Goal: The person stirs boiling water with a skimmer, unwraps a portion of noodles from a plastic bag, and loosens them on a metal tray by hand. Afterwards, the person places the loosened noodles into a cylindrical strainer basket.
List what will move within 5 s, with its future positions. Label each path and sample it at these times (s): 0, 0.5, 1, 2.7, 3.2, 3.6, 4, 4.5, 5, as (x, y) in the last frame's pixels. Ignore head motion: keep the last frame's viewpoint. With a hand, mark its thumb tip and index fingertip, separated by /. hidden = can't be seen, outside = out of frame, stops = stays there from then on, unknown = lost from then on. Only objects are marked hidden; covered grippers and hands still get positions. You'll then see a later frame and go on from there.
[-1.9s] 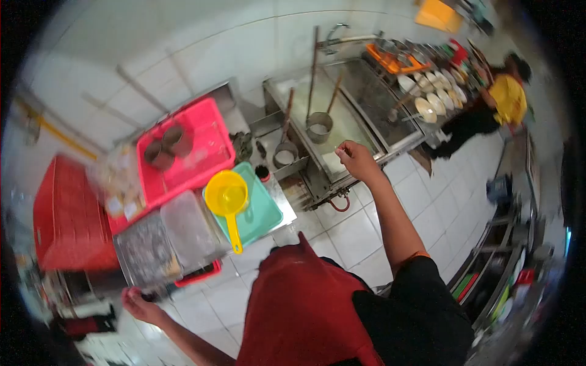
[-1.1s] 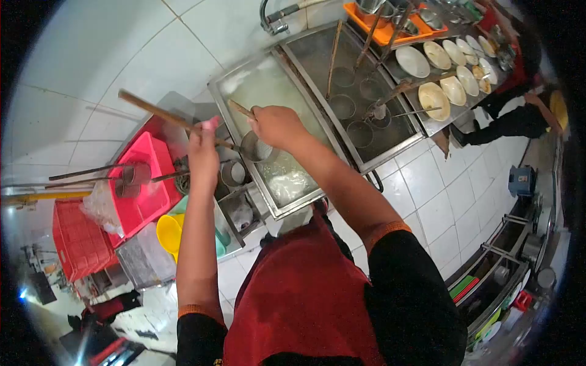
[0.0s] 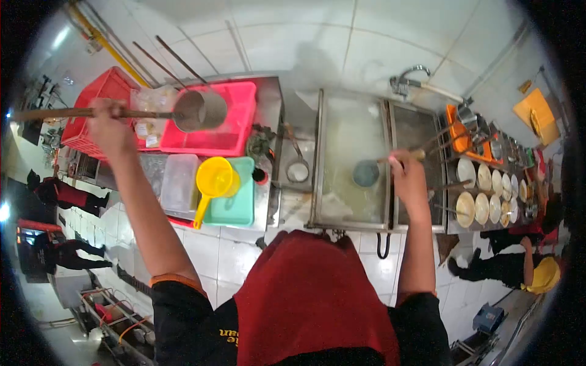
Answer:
cylindrical strainer with long dark handle: (199, 111) (214, 134) (222, 138) stops
cylindrical strainer with light wooden handle: (366, 173) (370, 165) (392, 189) (423, 249) (412, 229) (456, 270) (555, 227) (545, 153) (536, 144)
portion of leafy greens: (365, 176) (372, 168) (390, 191) (430, 274) (423, 257) (465, 298) (556, 237) (545, 158) (530, 156)
left hand: (99, 96)/(109, 101) (177, 102)/(182, 102) (177, 115)/(159, 111) (274, 297)/(271, 294) (273, 299)/(272, 301) (287, 281)/(286, 283) (301, 290)/(298, 290) (344, 268)/(340, 268) unknown
right hand: (394, 158)/(395, 155) (448, 146)/(443, 143) (427, 170)/(418, 176) (428, 258)/(425, 263) (397, 259)/(396, 257) (467, 280)/(460, 284) (561, 235)/(555, 237) (538, 174)/(535, 169) unknown

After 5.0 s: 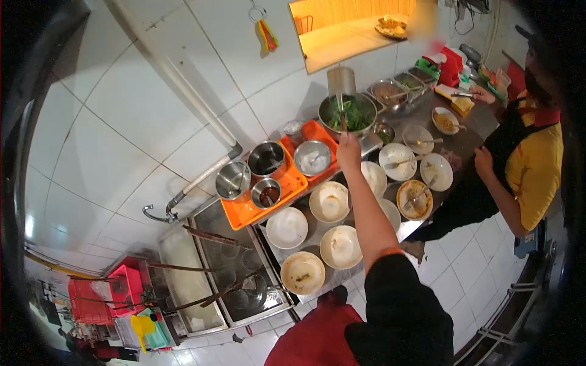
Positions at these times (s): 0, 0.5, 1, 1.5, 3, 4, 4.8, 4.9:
cylindrical strainer with light wooden handle: (324, 91) (345, 80) (341, 81) (325, 86) (101, 311) (129, 286) stops

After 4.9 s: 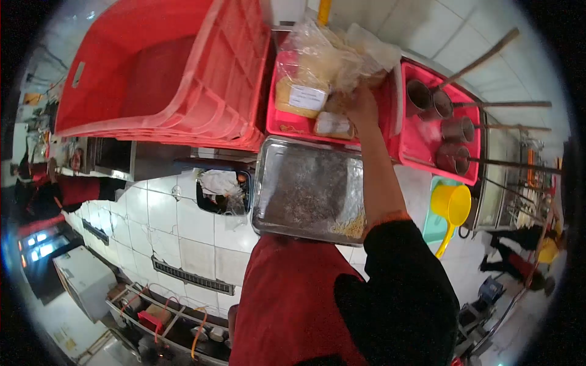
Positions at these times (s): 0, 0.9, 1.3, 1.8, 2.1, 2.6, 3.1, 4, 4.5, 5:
clear plastic bag with white label: (348, 96) (309, 107) (333, 90) (344, 90) (387, 114) (312, 174) (302, 174) (336, 190) (335, 189) (300, 219)
portion of yellow noodles: hidden hidden (350, 126) (348, 125) (382, 187) (326, 214) (325, 205) (347, 204) (339, 205) (338, 190)
left hand: (236, 303)/(238, 301) (234, 207)/(236, 203) (225, 225)/(226, 220) (237, 208)/(237, 203) (311, 190)/(296, 144) (322, 213)/(327, 207) (313, 205)/(319, 206) (314, 198)/(310, 201) (307, 176)/(307, 178) (262, 207)/(265, 209)
right hand: (350, 81)/(357, 76) (326, 92)/(328, 87) (360, 75)/(360, 60) (364, 108)/(360, 100) (412, 123)/(403, 116) (334, 216)/(338, 204) (335, 217)/(336, 215) (359, 224)/(361, 226) (351, 223)/(364, 202) (345, 203)/(349, 179)

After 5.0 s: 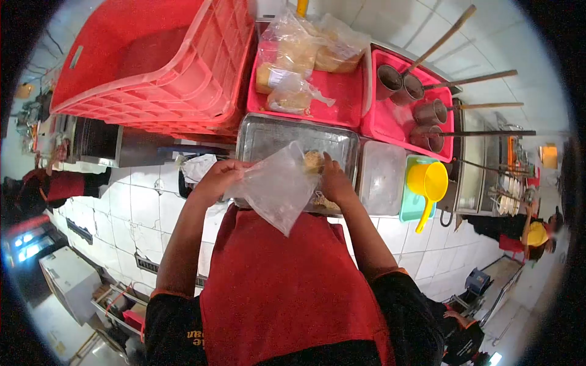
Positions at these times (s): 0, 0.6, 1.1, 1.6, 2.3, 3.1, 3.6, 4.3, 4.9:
clear plastic bag with white label: (277, 186) (287, 189) (255, 176) (199, 183) hidden hidden (206, 181) stops
portion of yellow noodles: (313, 162) (301, 158) (328, 170) (319, 169) (299, 192) (336, 190) (313, 185) stops
small clear noodle wrapper: (313, 162) (301, 158) (328, 170) (327, 168) (296, 184) (332, 186) (317, 183) stops
left hand: (241, 171)/(243, 174) (275, 168)/(285, 150) (227, 175)/(228, 167) (178, 191)/(173, 188) (293, 193)/(299, 174) (326, 186)/(326, 172) (305, 185)/(307, 168) (301, 188)/(305, 174) (305, 190)/(306, 174)
right hand: (321, 176)/(324, 153) (300, 173)/(299, 158) (325, 165)/(327, 159) (329, 164)/(331, 158) (307, 191)/(296, 180) (332, 191)/(338, 178) (319, 193)/(325, 177) (316, 197)/(321, 180) (318, 188)/(323, 176)

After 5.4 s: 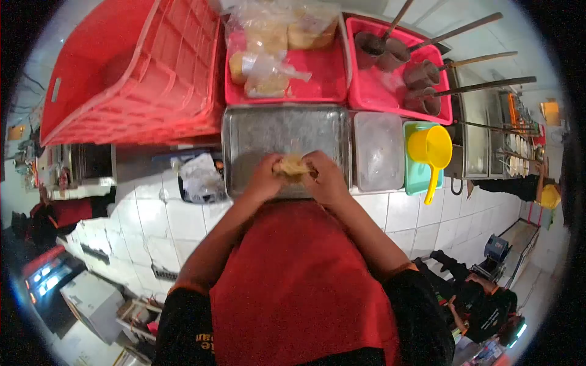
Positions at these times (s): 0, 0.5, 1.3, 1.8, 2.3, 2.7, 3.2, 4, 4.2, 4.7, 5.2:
portion of yellow noodles: (292, 166) (294, 162) (300, 158) (314, 158) (314, 143) (313, 146) (305, 159) (311, 170) (307, 168) (309, 162) (305, 159)
small clear noodle wrapper: (299, 167) hidden hidden hidden (327, 156) (329, 158) (331, 164) (333, 174) (310, 149) (322, 155) (318, 168)
left hand: (287, 172)/(283, 158) (292, 176)/(286, 158) (289, 148)/(294, 140) (303, 144)/(312, 137) (298, 145)/(306, 138) (294, 153)/(290, 134) (294, 167)/(293, 152) (299, 165)/(300, 146) (295, 161)/(296, 143) (302, 161)/(303, 144) (292, 156)/(296, 147)
right hand: (305, 173)/(303, 157) (303, 173)/(302, 150) (312, 172)/(311, 149) (315, 164)/(319, 140) (308, 155)/(314, 126) (307, 157)/(303, 130) (307, 168)/(306, 143) (318, 173)/(313, 145) (316, 175)/(314, 145) (322, 163)/(321, 142) (310, 167)/(313, 148)

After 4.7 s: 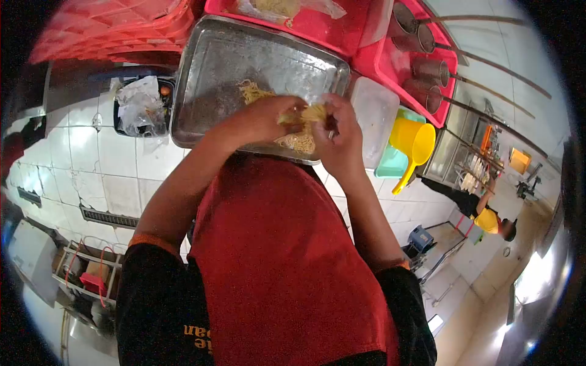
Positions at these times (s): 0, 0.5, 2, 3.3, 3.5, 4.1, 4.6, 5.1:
portion of yellow noodles: (298, 116) (288, 109) (268, 85) stops
small clear noodle wrapper: (319, 113) (305, 126) (294, 115) (291, 119) (290, 111) (294, 110) (292, 118) (288, 114)
left hand: (287, 111)/(296, 91) (274, 102)/(280, 90) (272, 108)/(278, 98) (280, 120)/(286, 107) (273, 115)/(276, 104) (263, 116)/(269, 99) (288, 121)/(297, 105) (265, 116)/(272, 108)
right hand: (317, 123)/(326, 97) (295, 122)/(307, 99) (300, 117)/(311, 110) (293, 116)/(297, 108) (297, 114)/(303, 104) (309, 117)/(317, 101) (296, 119)/(303, 106) (304, 116)/(309, 106)

